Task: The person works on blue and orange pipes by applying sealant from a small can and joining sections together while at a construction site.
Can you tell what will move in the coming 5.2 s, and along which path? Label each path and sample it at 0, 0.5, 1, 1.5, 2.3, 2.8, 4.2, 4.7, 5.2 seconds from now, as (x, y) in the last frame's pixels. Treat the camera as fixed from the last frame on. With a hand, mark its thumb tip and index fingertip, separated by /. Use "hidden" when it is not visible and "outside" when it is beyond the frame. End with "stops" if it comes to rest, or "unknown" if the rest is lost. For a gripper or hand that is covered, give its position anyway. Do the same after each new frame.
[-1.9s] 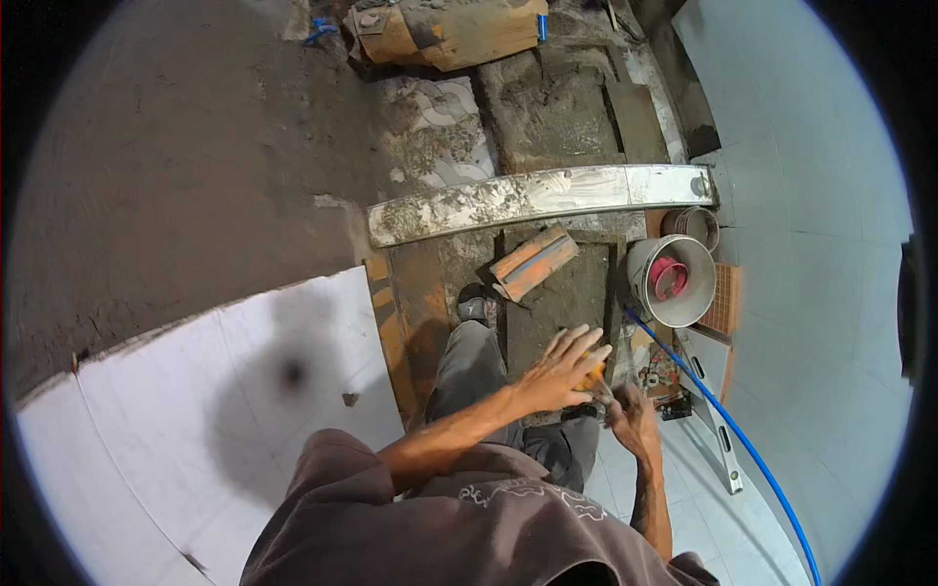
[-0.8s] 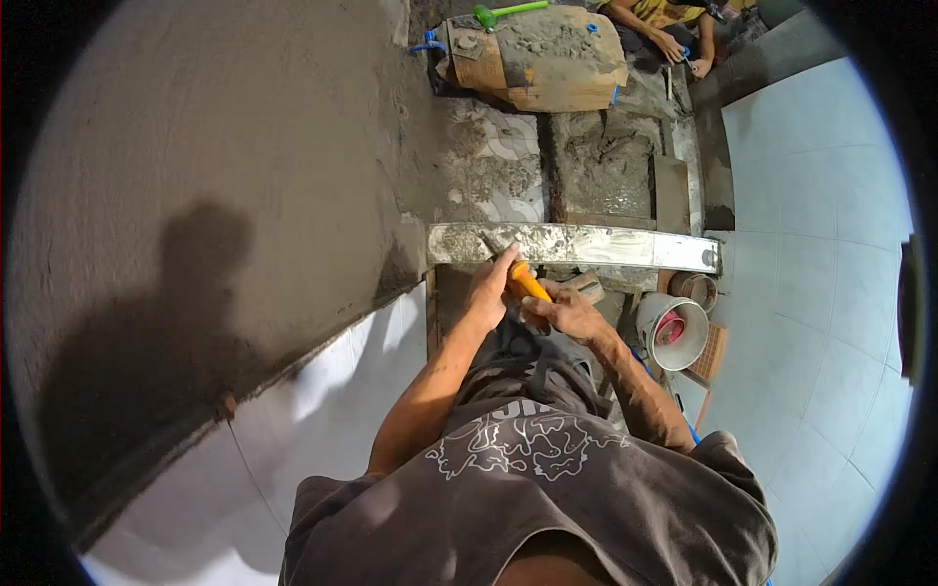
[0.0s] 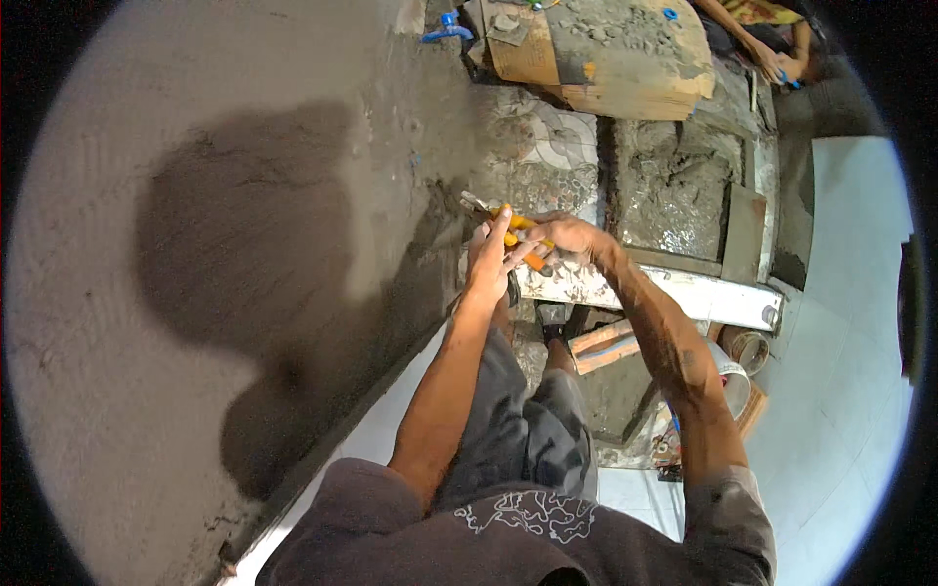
orange-handled pliers: (513, 229) (472, 167) (466, 159) (472, 155) (469, 159) (465, 147) (543, 281) stops
left hand: (507, 210)/(513, 219) (467, 163)/(475, 166) (460, 155)/(470, 157) (463, 151)/(473, 156) (472, 140)/(478, 151) (455, 145)/(476, 139) (584, 252)/(598, 246) (588, 258)/(603, 251) (590, 265)/(603, 258)
right hand: (527, 231)/(519, 230) (491, 172)/(490, 177) (481, 160)/(482, 170) (499, 160)/(493, 156) (492, 172)/(509, 171) (479, 159)/(476, 134) (426, 154)/(426, 162) stops

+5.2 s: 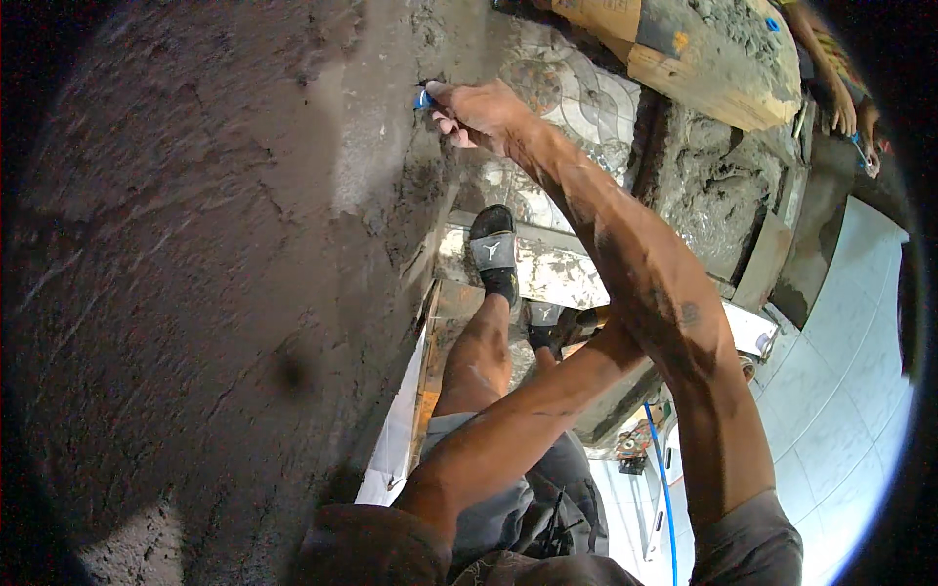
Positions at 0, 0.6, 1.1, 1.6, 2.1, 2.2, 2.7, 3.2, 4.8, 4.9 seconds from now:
small metal pipe fitting with white threaded end: (429, 100) (430, 104) (429, 103) (430, 103) (428, 102) (431, 104) (428, 103) (463, 88) (562, 164) (561, 164)
left hand: (649, 308)/(668, 303) (656, 309)/(671, 305) (653, 306)/(668, 304) (650, 309)/(665, 306) (649, 308)/(662, 305) (652, 307)/(665, 304) (652, 302)/(666, 299) (645, 299)/(654, 296) (639, 313)/(647, 314) (640, 314)/(648, 314)
right hand: (429, 100)/(430, 112) (428, 93)/(436, 111) (430, 95)/(426, 104) (428, 89)/(429, 101) (433, 99)/(429, 100) (438, 97)/(432, 98) (437, 99)/(434, 99) (479, 84)/(480, 89) (578, 173)/(566, 162) (580, 173)/(568, 162)

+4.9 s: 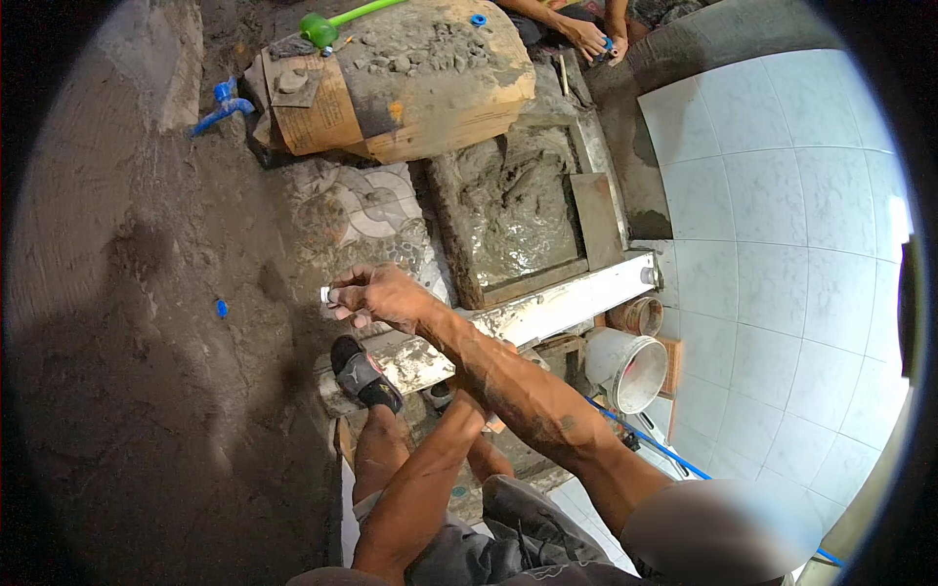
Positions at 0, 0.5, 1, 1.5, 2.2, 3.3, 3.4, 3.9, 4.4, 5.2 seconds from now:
orange-handled pliers: hidden hidden hidden hidden (467, 289) (449, 244) (452, 246) (455, 265) (450, 305) (578, 301)
small metal pipe fitting with white threaded end: (330, 296) (331, 291) (344, 284) (425, 238) (602, 190) (502, 42) stops
left hand: (489, 351)/(500, 345) (485, 353)/(495, 346) (492, 352)/(505, 346) (499, 339)/(500, 333) (477, 283)/(463, 291) (457, 239)/(453, 252) (457, 240)/(454, 253) (463, 258)/(461, 267) (457, 299)/(448, 308) (589, 303)/(571, 313)
right hand: (342, 296)/(337, 289) (342, 291)/(334, 288) (350, 282)/(344, 282) (450, 240)/(434, 237) (602, 214)/(589, 203) (501, 50)/(512, 49) (500, 52)/(511, 49) (513, 80)/(519, 83) (500, 357)/(499, 362) (502, 428)/(498, 445)

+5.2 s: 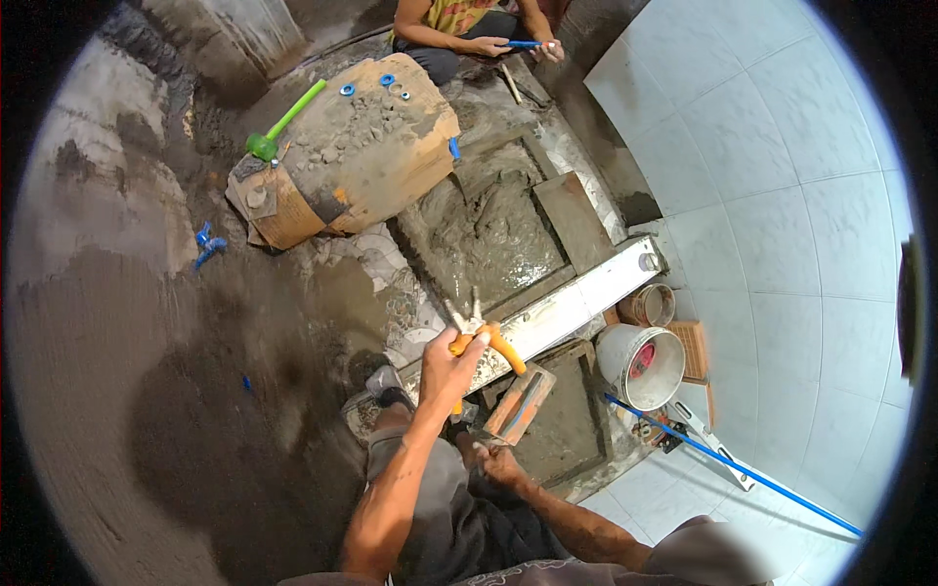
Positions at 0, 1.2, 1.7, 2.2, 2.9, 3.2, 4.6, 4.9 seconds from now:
orange-handled pliers: (476, 337) (437, 344) (430, 338) (438, 335) (427, 335) (418, 342) (418, 356) (420, 362)
short blue pipe with orange threaded adapter: (528, 44) (528, 44) (528, 44) (528, 44) (528, 44) (528, 44) (528, 44) (483, 160)
left hand: (485, 338)/(475, 348) (443, 342)/(436, 354) (437, 338)/(433, 345) (441, 334)/(436, 345) (428, 335)/(428, 333) (418, 340)/(419, 341) (425, 352)/(422, 360) (422, 362)/(417, 369)
right hand: (478, 445)/(482, 460) (443, 420)/(427, 420) (440, 416)/(426, 419) (438, 422)/(438, 407) (441, 414)/(434, 407) (436, 415)/(426, 410) (493, 258)/(488, 260) (436, 193)/(447, 196)

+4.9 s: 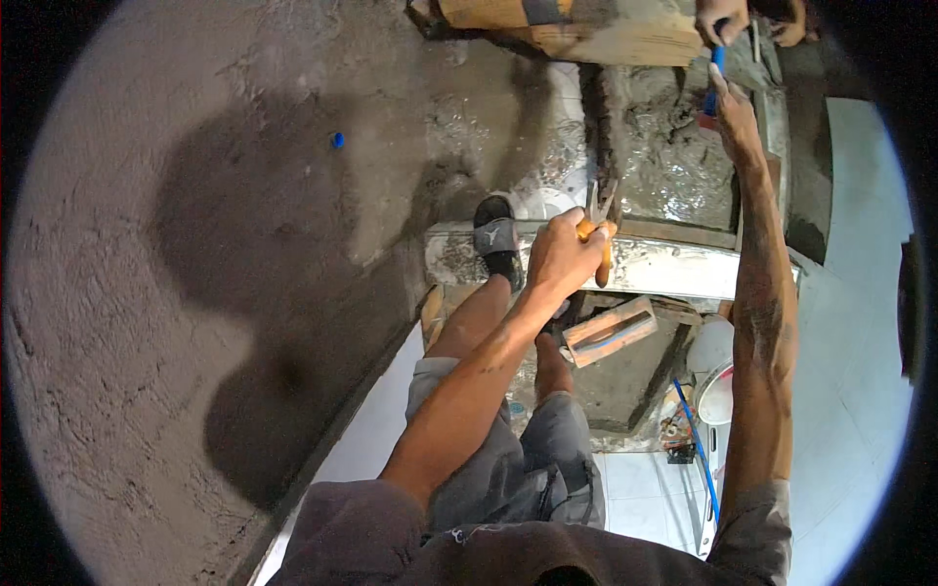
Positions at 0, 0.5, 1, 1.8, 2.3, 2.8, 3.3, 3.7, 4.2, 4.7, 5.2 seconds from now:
orange-handled pliers: (598, 229) (604, 253) (506, 322) (483, 246) (444, 216) (422, 200) (406, 158) (412, 156) (411, 156) (403, 153) (403, 156)
short blue pipe with orange threaded adapter: (715, 79) (631, 97) (421, 122) (439, 125) (438, 127) (440, 131) (425, 133) (432, 133) (430, 134) (415, 134) (415, 135)
left hand: (602, 230)/(587, 233) (590, 270)/(580, 266) (575, 289)/(575, 281) (468, 213)/(449, 196) (413, 159)/(409, 151) (377, 145)/(393, 137) (379, 138)/(395, 142) (378, 136)/(395, 140) (374, 137)/(391, 143) (369, 136)/(388, 139) (366, 135)/(387, 141)
right hand: (718, 69)/(709, 82) (619, 74)/(586, 83) (393, 120)/(391, 120) (386, 116)/(387, 126) (403, 107)/(399, 127) (407, 110)/(397, 132) (410, 123)/(431, 117) (454, 135)/(455, 119) (460, 139)/(464, 113) stops

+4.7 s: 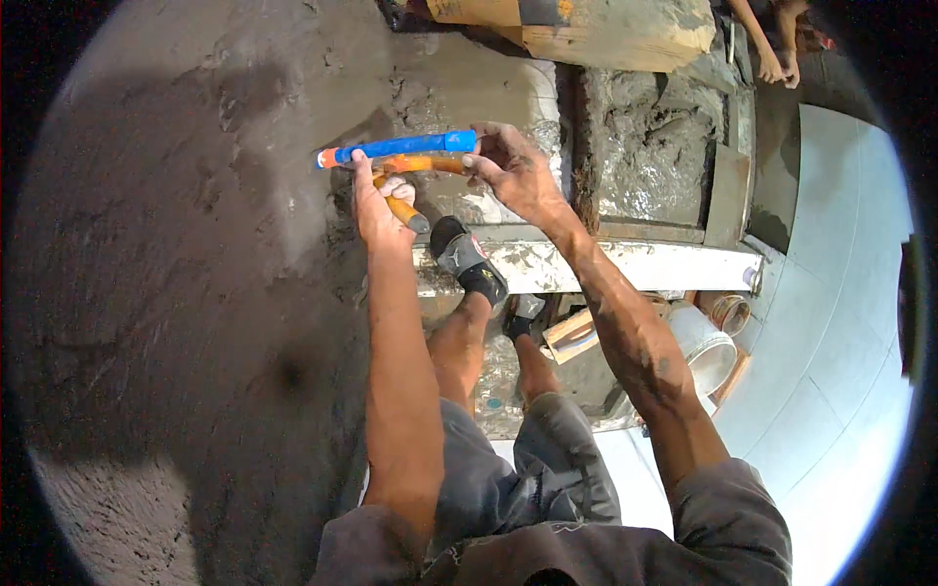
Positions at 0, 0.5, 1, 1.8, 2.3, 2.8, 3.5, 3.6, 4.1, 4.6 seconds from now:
orange-handled pliers: (393, 173) (394, 176) (400, 179) (393, 182) (404, 184) (409, 184) (483, 188) (493, 191) (496, 199) (484, 217)
short blue pipe with orange threaded adapter: (399, 146) (397, 148) (397, 148) (396, 149) (402, 145) (444, 155) (522, 181) (533, 190) (543, 191) (528, 207)
left hand: (354, 154)/(374, 155) (351, 153)/(374, 159) (361, 154)/(379, 151) (356, 176)/(344, 159) (364, 175)/(356, 155) (360, 165)/(383, 164) (454, 142)/(462, 146) (469, 143)/(474, 151) (479, 152)/(481, 154) (467, 152)/(475, 174)
right hand: (468, 161)/(473, 135) (466, 155)/(469, 135) (461, 148)/(466, 138) (451, 134)/(460, 145) (460, 150)/(460, 134) (502, 169)/(501, 154) (570, 220)/(570, 208) (572, 230)/(572, 218) (584, 231)/(589, 212) (568, 242)/(568, 234)

